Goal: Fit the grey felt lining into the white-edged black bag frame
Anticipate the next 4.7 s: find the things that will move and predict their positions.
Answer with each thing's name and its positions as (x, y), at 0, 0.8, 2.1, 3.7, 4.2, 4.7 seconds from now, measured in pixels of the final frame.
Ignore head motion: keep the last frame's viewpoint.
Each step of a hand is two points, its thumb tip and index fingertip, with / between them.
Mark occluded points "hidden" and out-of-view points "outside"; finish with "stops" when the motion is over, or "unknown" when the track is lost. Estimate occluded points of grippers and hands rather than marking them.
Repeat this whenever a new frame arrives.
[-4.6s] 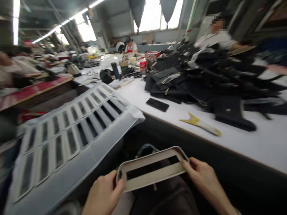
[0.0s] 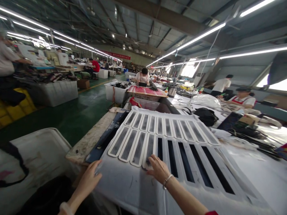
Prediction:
grey felt lining panel with white border: (150, 149) (153, 141) (152, 138) hidden hidden hidden
left hand: (98, 173)/(100, 162) (99, 170)/(100, 161) (95, 161)/(97, 151) outside outside unknown
right hand: (149, 172)/(149, 164) (164, 150)/(160, 150) (165, 139)/(161, 139) unknown

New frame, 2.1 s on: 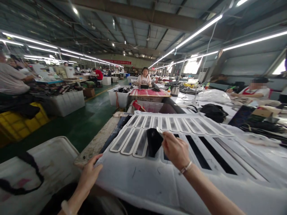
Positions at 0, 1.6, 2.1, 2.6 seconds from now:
left hand: (100, 166)/(102, 157) outside outside unknown

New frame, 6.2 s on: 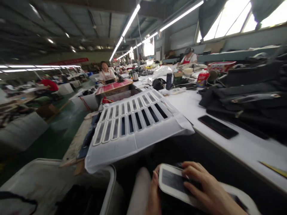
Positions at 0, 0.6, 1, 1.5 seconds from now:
white-edged black bag frame: (197, 202) (207, 211) (207, 211) (209, 209)
grey felt lining panel with white border: (197, 191) (207, 195) (208, 195) (210, 197)
right hand: (189, 183)/(184, 181) (182, 193)/(168, 180) (168, 185)/(168, 184) (171, 186)/(166, 180)

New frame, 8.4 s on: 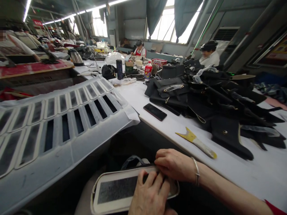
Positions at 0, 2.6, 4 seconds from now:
white-edged black bag frame: (134, 194) (143, 184) (144, 186)
grey felt lining panel with white border: (132, 188) (140, 178) (141, 181)
left hand: (180, 210)/(169, 178) (168, 179)/(173, 178) (166, 165)/(173, 171)

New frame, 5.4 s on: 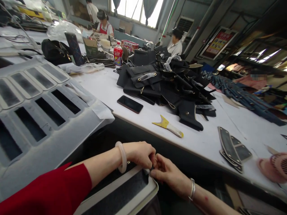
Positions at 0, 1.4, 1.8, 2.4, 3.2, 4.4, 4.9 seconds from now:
white-edged black bag frame: (121, 200) (116, 211) outside outside outside outside outside
grey felt lining panel with white border: (117, 196) (117, 202) (108, 213) (112, 212) (114, 209) (113, 210) (111, 214)
left hand: (147, 167)/(152, 168) outside/(77, 199) unknown
right hand: (149, 174)/(154, 167) outside outside outside outside outside outside

